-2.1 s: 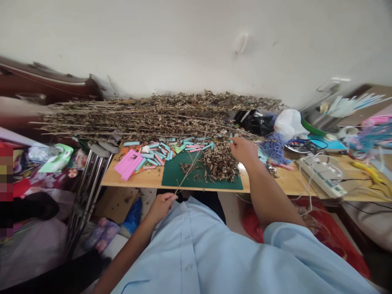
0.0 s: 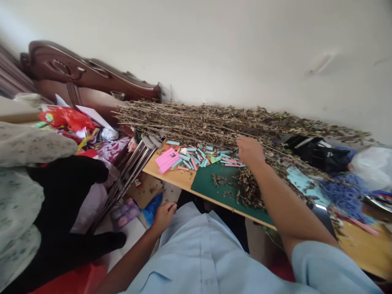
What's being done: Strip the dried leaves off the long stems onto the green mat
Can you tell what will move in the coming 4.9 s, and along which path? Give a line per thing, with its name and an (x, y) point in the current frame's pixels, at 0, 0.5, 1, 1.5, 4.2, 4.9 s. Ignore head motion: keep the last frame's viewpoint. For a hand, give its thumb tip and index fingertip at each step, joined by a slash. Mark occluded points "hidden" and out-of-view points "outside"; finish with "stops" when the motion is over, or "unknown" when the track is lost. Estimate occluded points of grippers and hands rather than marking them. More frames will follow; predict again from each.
long dried stem: (224, 133) (255, 131) (264, 147) (241, 135) (228, 186) (227, 185)
left hand: (176, 205)/(178, 208) (164, 166)/(162, 160) (154, 135)/(148, 126) (168, 164)/(168, 163) (163, 234)/(165, 231) (197, 206)/(195, 213)
right hand: (239, 147)/(234, 145) (312, 151)/(305, 144) unknown

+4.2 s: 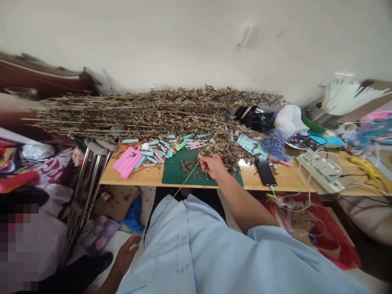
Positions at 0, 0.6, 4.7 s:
left hand: (144, 241)/(145, 237) (171, 199)/(171, 206) unknown
right hand: (198, 154)/(202, 160) (199, 155)/(203, 160) (171, 142)/(173, 143)

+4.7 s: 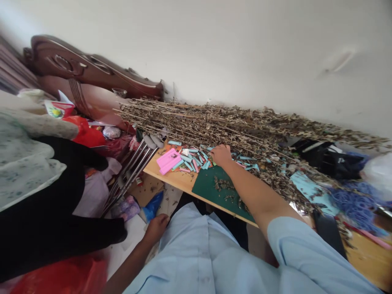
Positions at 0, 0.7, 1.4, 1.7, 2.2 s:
long dried stem: hidden (242, 135) (274, 153) (275, 157) (271, 173)
right hand: (211, 153)/(212, 155) (283, 151)/(282, 150) (340, 183)/(358, 176) (244, 197)/(242, 193) (223, 192)/(224, 199)

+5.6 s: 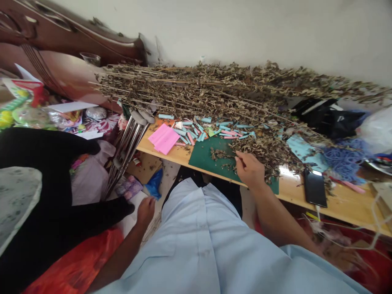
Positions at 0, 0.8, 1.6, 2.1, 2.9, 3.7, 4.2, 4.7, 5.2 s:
pile of dried leaves: (260, 155) (260, 155) (266, 155) (251, 152) stops
right hand: (239, 159)/(237, 152) (245, 180)/(242, 174) (277, 177)/(281, 168) (266, 149)/(273, 140) (260, 158)/(265, 149) stops

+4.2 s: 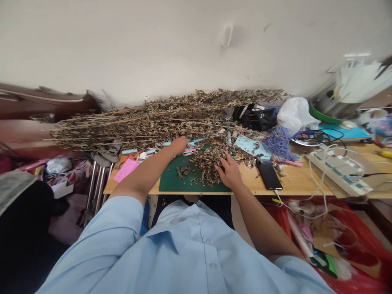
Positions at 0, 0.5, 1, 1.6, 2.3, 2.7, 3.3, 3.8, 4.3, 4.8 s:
left hand: (183, 147)/(187, 144) (182, 141)/(183, 141) (182, 153)/(183, 151) (198, 144)/(197, 143) (194, 147)/(194, 146) (192, 166)/(194, 165) (185, 169)/(185, 164) (184, 173)/(184, 169) (188, 171)/(190, 169) (183, 167)/(184, 166)
right hand: (217, 167)/(218, 157) (216, 166)/(218, 157) (216, 165)/(218, 156) (214, 161)/(216, 153) (213, 157)/(217, 148) (219, 177)/(226, 162) (218, 185)/(227, 168) (218, 184)/(224, 169) (215, 169)/(215, 159) (213, 187)/(208, 176)

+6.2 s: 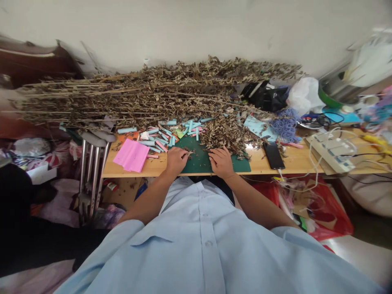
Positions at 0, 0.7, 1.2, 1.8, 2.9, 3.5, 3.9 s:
small dried sprig: (189, 153) (190, 153) (204, 159) stops
left hand: (188, 154)/(189, 155) (189, 155)/(190, 156) (208, 161)/(205, 162) (204, 158)/(204, 160) (200, 154)/(200, 157) (203, 159)/(203, 160) (202, 158)/(203, 159)

